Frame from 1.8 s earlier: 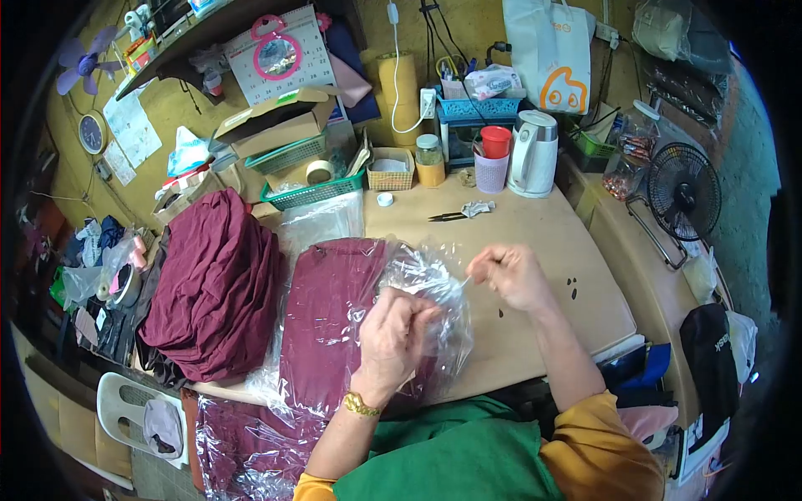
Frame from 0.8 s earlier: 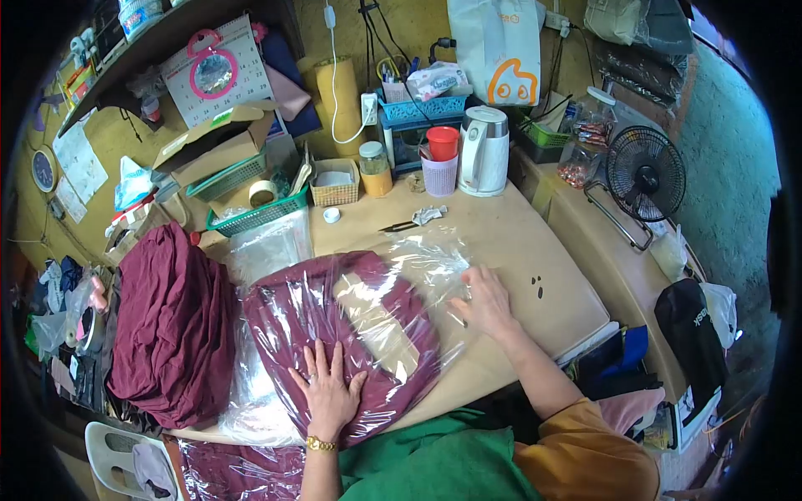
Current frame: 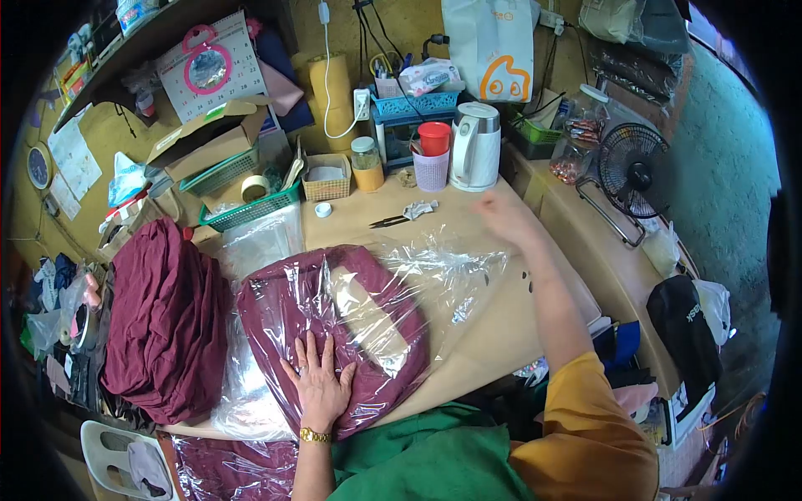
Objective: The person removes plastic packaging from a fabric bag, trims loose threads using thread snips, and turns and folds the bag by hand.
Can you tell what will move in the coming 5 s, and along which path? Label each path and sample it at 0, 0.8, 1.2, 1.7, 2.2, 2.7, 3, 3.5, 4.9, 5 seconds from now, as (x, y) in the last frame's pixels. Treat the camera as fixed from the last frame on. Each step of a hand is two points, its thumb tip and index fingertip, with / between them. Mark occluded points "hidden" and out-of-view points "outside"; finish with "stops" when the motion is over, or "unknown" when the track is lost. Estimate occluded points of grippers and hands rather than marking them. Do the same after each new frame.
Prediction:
maroon bag in clear plastic packaging: (348, 332) (354, 320) (379, 211) (381, 306) (385, 321) (370, 326) (375, 326) (391, 329) outside outside
left hand: (354, 365)/(327, 338) (331, 365)/(308, 335) (340, 381)/(327, 309) (349, 369)/(369, 356) (234, 388)/(234, 383) (218, 361)/(226, 369) (242, 331)/(246, 344) (247, 391)/(223, 373) unknown
right hand: (474, 210)/(480, 204) (454, 185)/(446, 170) (230, 178)/(194, 171) (365, 275)/(372, 245) (378, 252)/(388, 230) (400, 231)/(409, 209) (388, 250)/(390, 226) (386, 253)/(388, 224) (234, 458)/(217, 453) (212, 468)/(199, 463)

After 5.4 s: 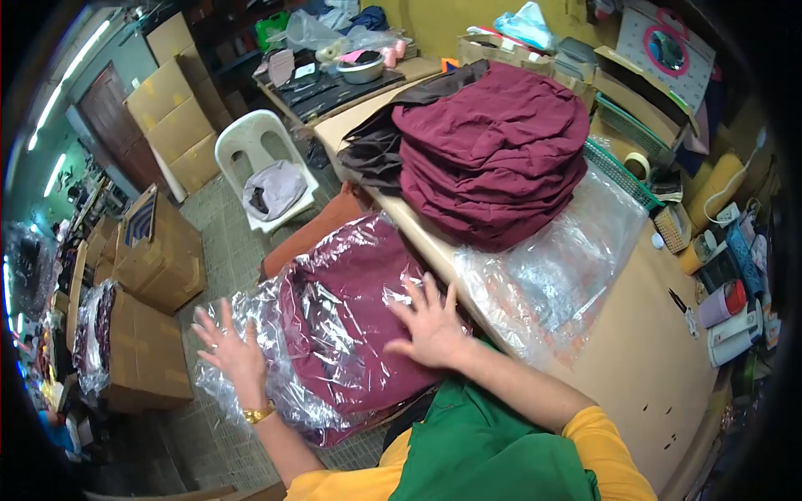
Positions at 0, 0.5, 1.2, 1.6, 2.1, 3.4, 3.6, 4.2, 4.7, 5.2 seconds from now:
maroon fabric bag with dark lining: (489, 123) (489, 123) (490, 115) (527, 84) (572, 268) (610, 371) (620, 376) (627, 385) stops
black thread snips: (678, 301) (678, 301) (662, 300) (671, 302) (690, 368) (661, 285) (643, 285) (657, 334) (647, 342) (653, 343)
left hand: (250, 323)/(221, 303) (239, 334)/(217, 335) (518, 138)/(499, 126) (611, 115)/(605, 103) (588, 371)/(602, 352) (610, 287)/(604, 255) (619, 321)/(618, 278) (581, 262)/(576, 251) (626, 303)/(628, 309) (632, 339)/(632, 323)
right hand: (389, 347)/(393, 298) (506, 324)/(506, 294) (664, 305)/(670, 297) (669, 295)/(669, 303) (685, 364)/(689, 360) (648, 290)/(649, 273) (635, 286)/(624, 272) (644, 336)/(652, 337) (636, 346)/(648, 339) (643, 344)/(654, 342)

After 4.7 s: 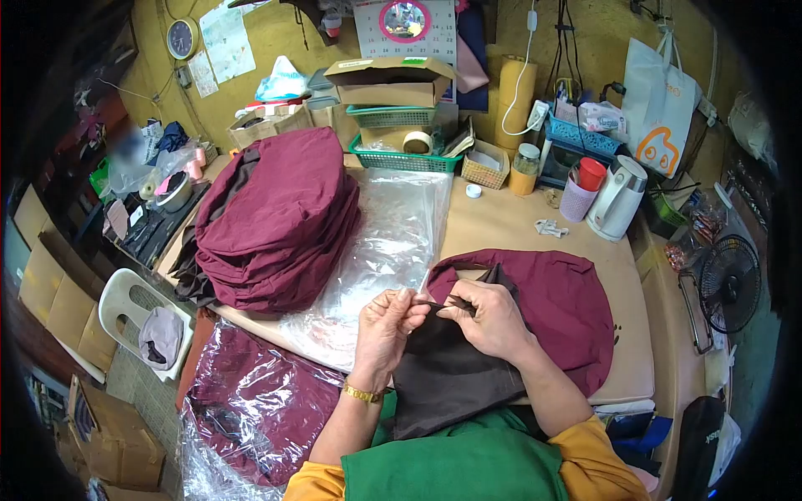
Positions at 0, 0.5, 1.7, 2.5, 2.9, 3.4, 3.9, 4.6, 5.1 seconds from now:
maroon fabric bag with dark lining: (504, 338) (506, 338) (512, 339) (506, 304) (518, 306) (521, 296) (520, 296) (515, 288) (515, 289)
black thread snips: (456, 303) (462, 300) (438, 293) (474, 313) (484, 318) (489, 308) (484, 310) (440, 328) (441, 334)
left hand: (404, 287)/(414, 289) (426, 315)/(424, 299) (419, 294)/(423, 310) (421, 322)/(412, 331) (360, 321)/(362, 335) (446, 343)/(436, 340) (418, 326)/(426, 338) (416, 330)/(425, 342) (420, 333)/(428, 346)
right hand: (442, 315)/(452, 301) (446, 310)/(459, 300) (451, 300)/(450, 287) (495, 188)/(495, 168) (489, 320)/(475, 300) (493, 310)/(475, 293) (491, 311)/(474, 295) (451, 336)/(454, 330) (450, 335)/(458, 337)

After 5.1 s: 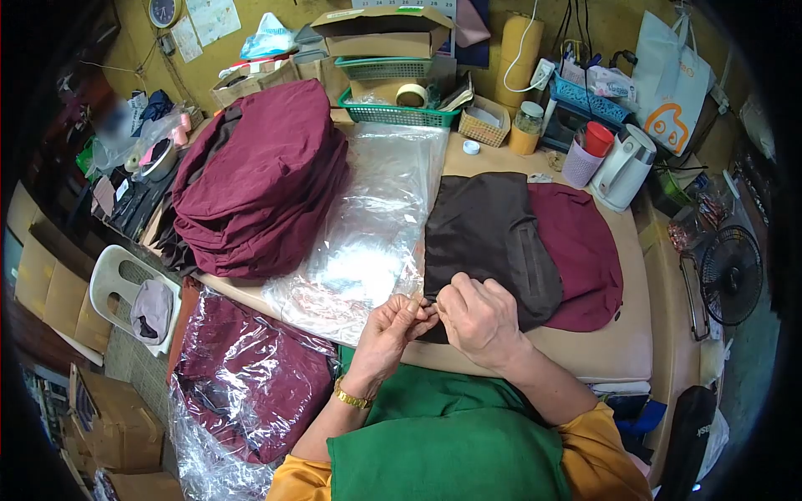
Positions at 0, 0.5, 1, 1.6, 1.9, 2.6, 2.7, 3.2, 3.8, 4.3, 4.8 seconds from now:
black thread snips: (435, 303) (475, 261) (454, 278) (467, 283) (467, 285) (443, 295) (444, 300) (455, 273) (464, 251) (469, 263) (444, 305)
left hand: (411, 301)/(420, 315) (305, 281)/(295, 280) (449, 311)/(437, 295) (408, 285)/(414, 292) (420, 291)/(420, 281) (405, 293)/(412, 302) (406, 296)/(417, 300) (425, 309)/(423, 300) (403, 332)/(401, 336) (409, 301)/(416, 309) (411, 302)/(413, 311)
right hand: (446, 304)/(454, 308) (468, 261)/(480, 246) (446, 280)/(442, 266) (462, 281)/(460, 275) (461, 281)/(459, 275) (445, 305)/(454, 283) (445, 310)/(450, 290) (435, 293)/(439, 275) (459, 254)/(465, 251) (456, 262)/(466, 252) (444, 313)/(455, 297)

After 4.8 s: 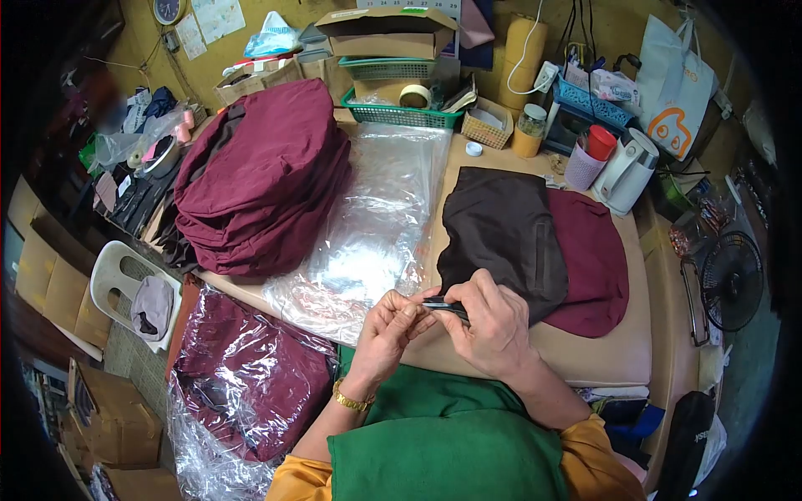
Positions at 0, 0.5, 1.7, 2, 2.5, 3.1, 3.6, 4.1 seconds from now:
maroon fabric bag with dark lining: (533, 253) (532, 256) (521, 258) (522, 258) (519, 258) stops
black thread snips: (444, 307) (439, 299) (473, 290) (480, 291) (475, 292) (477, 292) (422, 332) (453, 309)
left hand: (410, 303)/(412, 312) (418, 312)/(421, 319) (356, 297)/(352, 280) (410, 327)/(410, 335) (332, 297)/(352, 318) (396, 329)/(391, 339) (389, 323)/(389, 337) (413, 344)/(406, 346)
right hand: (444, 314)/(455, 299) (443, 311)/(455, 298) (464, 291)/(475, 277) (469, 291)/(477, 280) (465, 293)/(472, 283) (464, 295)/(472, 283) (419, 341)/(424, 324) (437, 317)/(449, 298)

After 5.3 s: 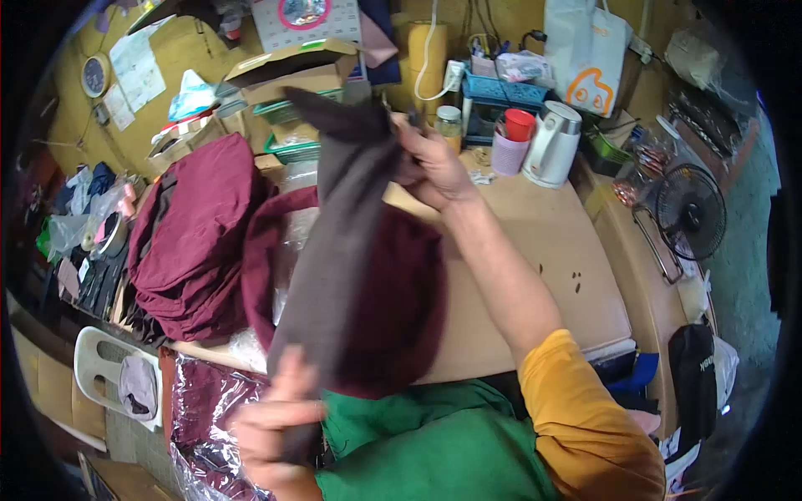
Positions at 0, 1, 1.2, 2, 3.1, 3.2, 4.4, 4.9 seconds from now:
maroon fabric bag with dark lining: (351, 269) (319, 308) (333, 330) (376, 317) (352, 260) (368, 271) (383, 287) (400, 295)
left hand: (261, 421)/(278, 396) (250, 360)/(252, 334) (319, 335)/(318, 341) (299, 298)/(294, 281) (424, 279)/(429, 266) (415, 292)/(413, 281) (388, 312)/(382, 300) (395, 286)/(395, 279)
right hand: (401, 121)/(398, 132) (365, 244)/(368, 226) (339, 333)/(352, 308) (382, 276)/(377, 258) (425, 288)/(427, 241) (444, 311)/(450, 265) (436, 348)/(444, 329) (429, 330)/(437, 313)

